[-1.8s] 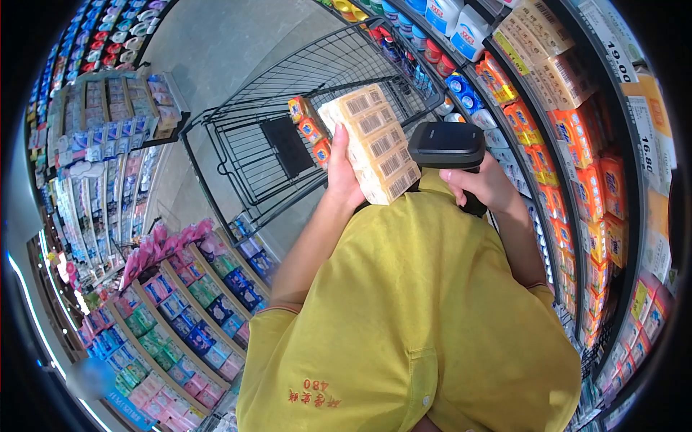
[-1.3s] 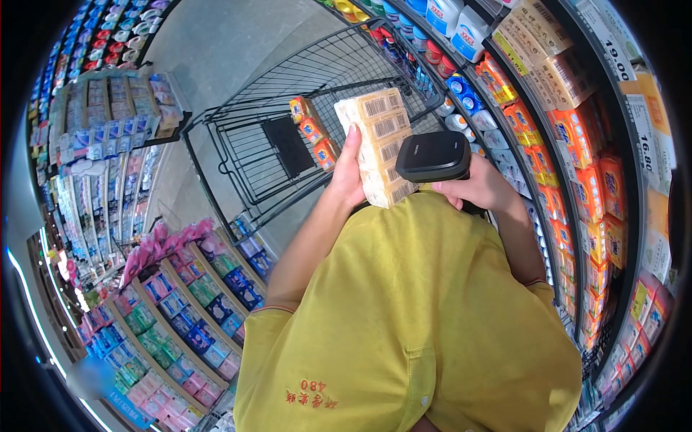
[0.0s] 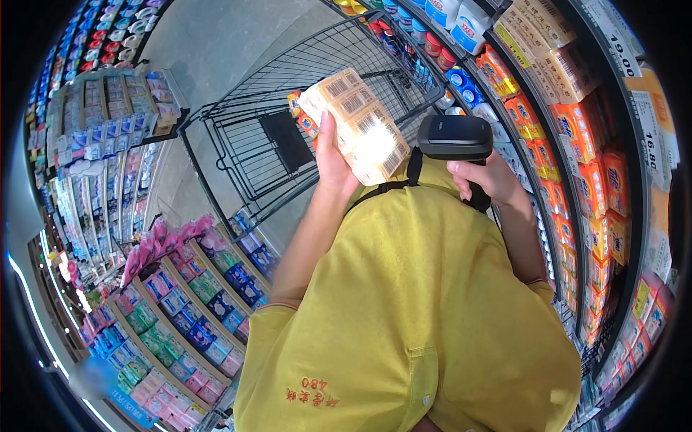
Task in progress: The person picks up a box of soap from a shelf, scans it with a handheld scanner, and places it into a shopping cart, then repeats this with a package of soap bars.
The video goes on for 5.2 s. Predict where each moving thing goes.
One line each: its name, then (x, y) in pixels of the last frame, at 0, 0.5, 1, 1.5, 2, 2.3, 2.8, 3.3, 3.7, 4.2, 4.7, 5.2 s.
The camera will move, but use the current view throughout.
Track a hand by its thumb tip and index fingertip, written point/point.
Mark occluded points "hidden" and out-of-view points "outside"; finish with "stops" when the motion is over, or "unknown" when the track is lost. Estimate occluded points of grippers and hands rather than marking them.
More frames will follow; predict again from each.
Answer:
black handheld barcode scanner: (456, 141) (449, 145) (428, 151) (435, 152) (448, 154) (466, 154) (477, 138) (464, 91) (416, 106) (390, 80) (357, 81) (361, 93)
pale yellow multipack of soap bars: (355, 126) (348, 125) (342, 128) (338, 127) (340, 128) (337, 128) (343, 127) (381, 157) (375, 158) (339, 108) (324, 103) (332, 112)
left hand: (321, 114)/(353, 99) (305, 119)/(340, 98) (312, 120)/(346, 101) (314, 121)/(341, 102) (320, 124)/(338, 106) (318, 124)/(337, 108) (311, 124)/(338, 106) (351, 124)/(403, 132) (355, 135)/(381, 148) (321, 128)/(332, 130) (311, 116)/(319, 120) (320, 122)/(328, 126)
right hand: (450, 166)/(451, 167) (445, 169)/(445, 168) (429, 176)/(425, 171) (433, 178)/(431, 172) (444, 178)/(444, 178) (457, 178)/(464, 183) (465, 158)/(463, 156) (454, 104)/(446, 97) (413, 129)/(411, 120) (377, 95)/(386, 93) (341, 93)/(349, 93) (348, 101)/(356, 103)

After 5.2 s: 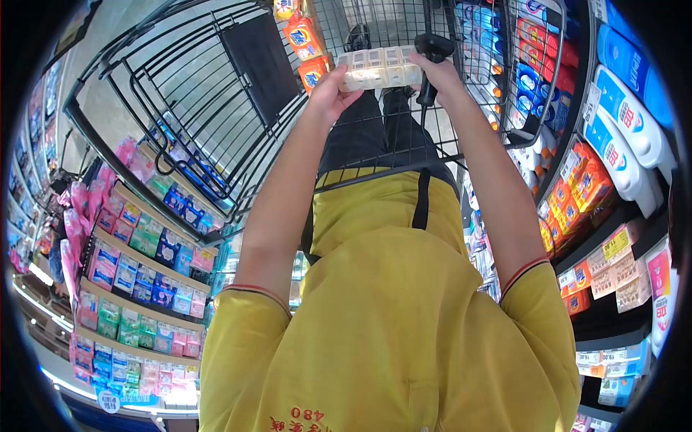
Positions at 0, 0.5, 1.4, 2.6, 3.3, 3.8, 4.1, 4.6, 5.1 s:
black handheld barcode scanner: (434, 54) (418, 36) (442, 58) (582, 258) (609, 316) (570, 325) (573, 322) (580, 335) (600, 310)
pale yellow multipack of soap bars: (379, 69) (364, 44) outside stops
pale yellow multipack of soap bars: (634, 287) (634, 287) (634, 287) (634, 287) (635, 285) (622, 307) (623, 297) (591, 312) (570, 295)
left hand: (343, 64)/(349, 66) (337, 44)/(340, 48) (356, 87)/(360, 81) (480, 157)/(474, 135) (633, 291)/(648, 278) (618, 339)/(635, 310) (623, 319)/(627, 297) (579, 362)/(607, 302) (580, 345)/(616, 258)
right hand: (409, 56)/(413, 58) (398, 38)/(405, 41) (432, 67)/(427, 70) (564, 269)/(576, 249) (599, 318)/(614, 315) (576, 321)/(589, 319) (575, 319)/(589, 317) (576, 333)/(590, 324) (578, 321)/(593, 296)

